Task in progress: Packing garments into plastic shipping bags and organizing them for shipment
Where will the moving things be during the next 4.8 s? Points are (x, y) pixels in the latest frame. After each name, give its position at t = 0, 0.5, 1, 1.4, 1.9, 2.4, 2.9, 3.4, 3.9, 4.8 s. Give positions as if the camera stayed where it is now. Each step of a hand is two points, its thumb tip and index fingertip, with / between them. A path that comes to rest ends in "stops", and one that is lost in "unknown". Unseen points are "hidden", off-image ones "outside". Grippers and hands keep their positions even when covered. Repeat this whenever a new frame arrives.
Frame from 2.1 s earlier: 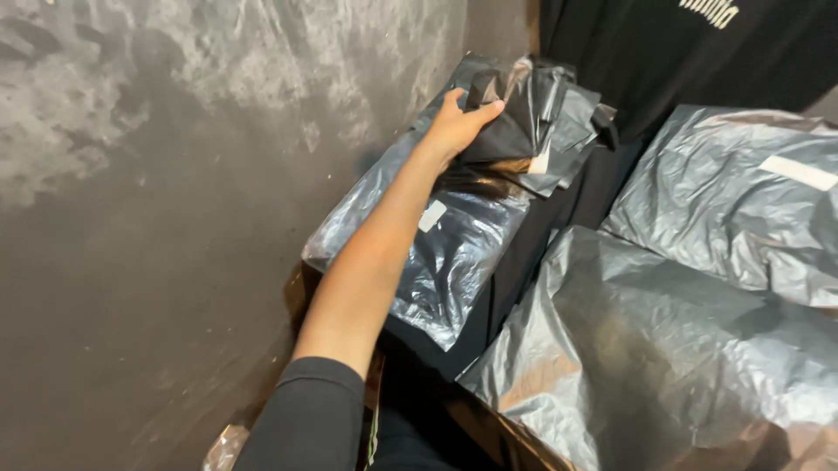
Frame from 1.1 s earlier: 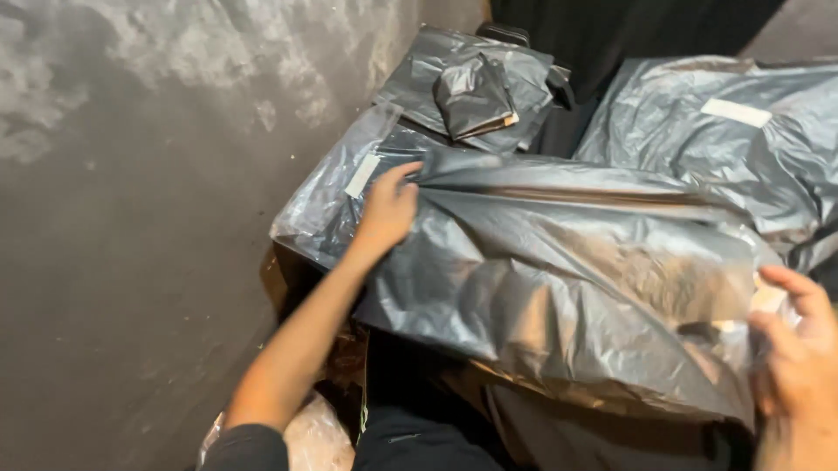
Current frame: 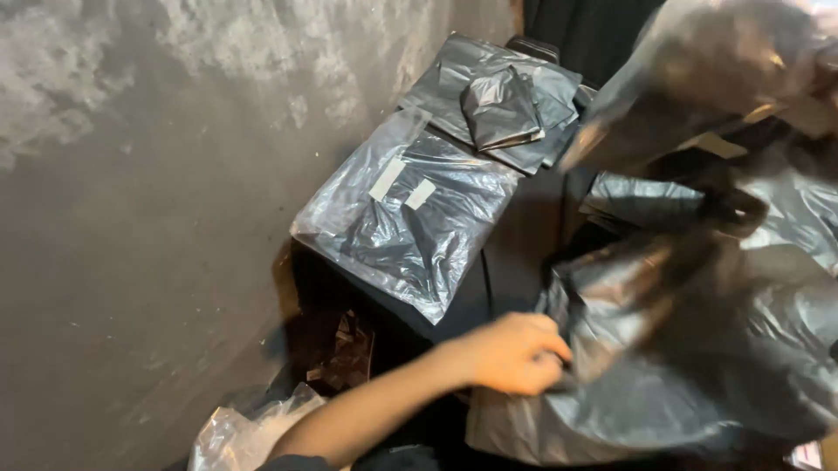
gray plastic bag with tape label: (668, 353) (641, 353) (620, 310) (555, 267) (535, 223) (643, 159) (529, 263) (558, 279) (546, 265) (631, 238)
black garment in clear bag with logo: hidden (364, 180) (385, 186) stops
left hand: (551, 364)/(568, 361) (638, 386)/(659, 388) (517, 238)/(536, 223) (457, 171)/(426, 138) (438, 118)/(437, 100) outside (717, 255)/(737, 226) (441, 171)/(467, 153) (457, 97)/(477, 90) (422, 57)/(456, 50)

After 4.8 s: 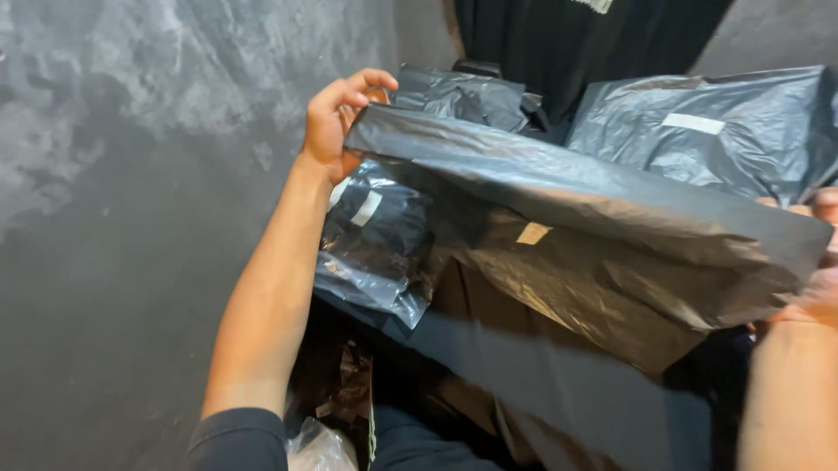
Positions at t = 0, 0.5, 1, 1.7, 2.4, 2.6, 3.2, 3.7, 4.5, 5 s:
gray plastic bag with tape label: (576, 229) (572, 198) (593, 211) (541, 221) (562, 227) (565, 226) (529, 218) (471, 232) (461, 238) (500, 132)
left hand: (362, 100)/(392, 89) (398, 81)/(368, 41) (437, 220)/(422, 154) (382, 228)/(360, 164) (388, 241)/(402, 201) (381, 243)/(400, 199) (352, 224)/(357, 204) (277, 182)/(296, 169) (390, 246)/(382, 272) (370, 93)/(377, 98)

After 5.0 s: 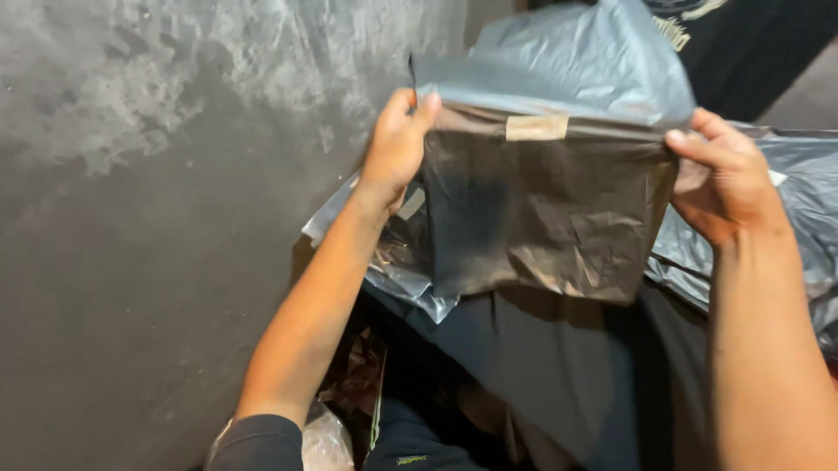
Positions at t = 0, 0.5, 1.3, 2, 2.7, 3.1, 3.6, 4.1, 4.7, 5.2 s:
gray plastic bag with tape label: (550, 150) (545, 151) (544, 214) (572, 272) (593, 330) (594, 328) (576, 333) (582, 338) (575, 334) (579, 344)
left hand: (434, 97)/(439, 103) (448, 106)/(448, 118) (452, 78)/(458, 85) (462, 270)/(459, 276) (481, 318)/(470, 325) (548, 331)/(539, 286) (558, 337)/(542, 295) (567, 299)/(554, 258) (557, 279)/(549, 248) (543, 271)/(529, 254)
right hand: (666, 141)/(655, 112) (647, 164)/(634, 165) (666, 140)/(672, 133) (664, 368)/(666, 345) (704, 415)/(722, 399) (632, 348)/(665, 309) (591, 338)/(611, 306) (595, 333)/(618, 297) (560, 379)/(577, 321) (502, 399)/(504, 380)

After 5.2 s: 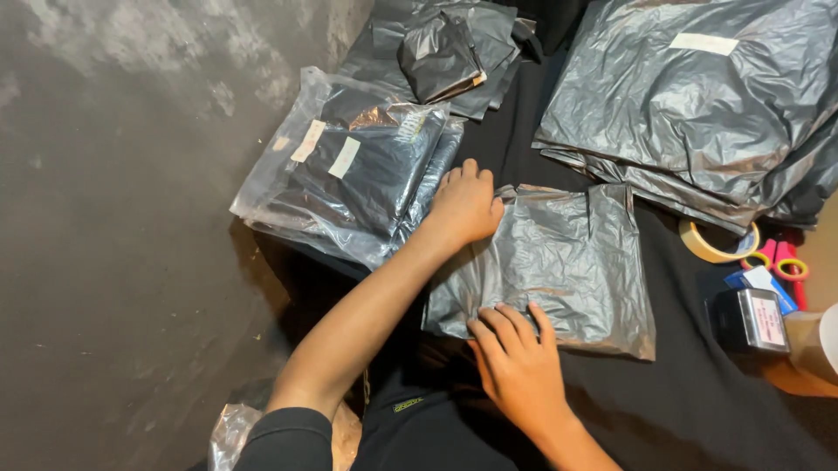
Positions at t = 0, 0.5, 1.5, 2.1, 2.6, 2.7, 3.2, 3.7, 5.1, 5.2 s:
gray plastic bag with tape label: (543, 268) (590, 269) (617, 274) (588, 285) (570, 287) (567, 288) (562, 289) (564, 292) (577, 189) (575, 204)
left hand: (499, 200)/(483, 184) (418, 191)/(446, 156) (505, 240)/(519, 209) (488, 243)/(494, 227) (584, 275)/(593, 238) (584, 279)/(593, 244) (577, 271)/(572, 227) (545, 235)/(551, 212) (539, 174)/(543, 151) (542, 180)/(545, 156)
right hand: (472, 340)/(471, 322) (667, 340)/(669, 336) (689, 327)/(694, 323) (644, 345)/(711, 317) (586, 291)/(607, 254) (584, 298)/(602, 261) (580, 297)/(599, 265) (563, 259)/(571, 226) (612, 186)/(642, 161) (599, 197)/(614, 169)

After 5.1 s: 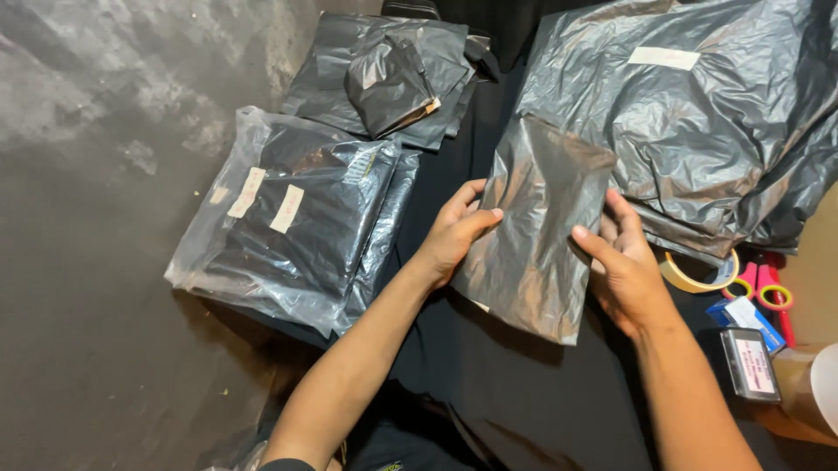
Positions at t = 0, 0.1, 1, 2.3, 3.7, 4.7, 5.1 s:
gray plastic bag with tape label: (540, 229) (538, 247) (569, 287) (531, 260) hidden (432, 220) (432, 220)
small folded gray plastic bag: (390, 86) (390, 86) (390, 86) (390, 86) (384, 80) (493, 197) (493, 197)
black garment in clear bag with logo: (291, 216) (291, 216) (291, 216) (291, 216) (291, 216) (321, 217) (309, 212)
black garment in clear bag: (382, 235) (382, 235) (382, 235) (382, 235) (382, 235) (351, 250) (321, 244)
left hand: (498, 214)/(501, 187) (501, 223)/(504, 193) (517, 259)/(527, 266) (496, 248)/(480, 257) (326, 209)/(324, 193) (245, 204)/(217, 197) (237, 213)/(206, 198)
right hand: (575, 229)/(606, 194) (562, 240)/(578, 204) (602, 280)/(602, 265) (504, 259)/(505, 220) (384, 80)/(429, 63) (353, 216)/(407, 208) (323, 195)/(336, 123)

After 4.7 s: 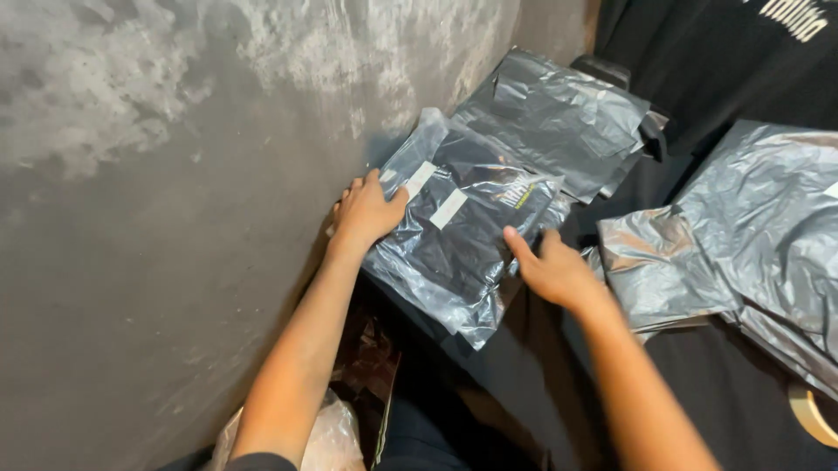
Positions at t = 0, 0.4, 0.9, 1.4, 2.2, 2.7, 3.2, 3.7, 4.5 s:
gray plastic bag with tape label: (596, 268) (596, 268) (596, 268) (582, 279) (538, 292) (430, 224) (470, 225) (552, 263) (552, 263)
small folded gray plastic bag: (661, 268) (661, 268) (661, 268) (635, 287) (549, 283) (444, 218) (443, 211) (465, 222) (465, 222)
black garment in clear bag with logo: (458, 222) (457, 215) (560, 104) stops
black garment in clear bag: (471, 262) (457, 247) (611, 167) (611, 167) (611, 167) (611, 167) (611, 167) (611, 167) hidden
filled gray plastic bag with tape label: (773, 235) (773, 235) (773, 235) (773, 235) (773, 235) (773, 235) (773, 235) (684, 281) (791, 113)
left hand: (406, 188)/(376, 173) (406, 195)/(376, 172) (470, 71)/(467, 52) (587, 265)/(558, 271) (520, 263)/(524, 228) (419, 218)/(417, 195) (516, 221)/(532, 209) (645, 279)/(645, 283) (627, 142)/(592, 133)
right hand: (505, 235)/(543, 244) (501, 209)/(540, 152) (651, 154)/(701, 122) (633, 281)/(662, 250) (540, 275)/(530, 226) (455, 240)/(455, 198) (715, 293)/(770, 257) (767, 274)/(760, 261) outside

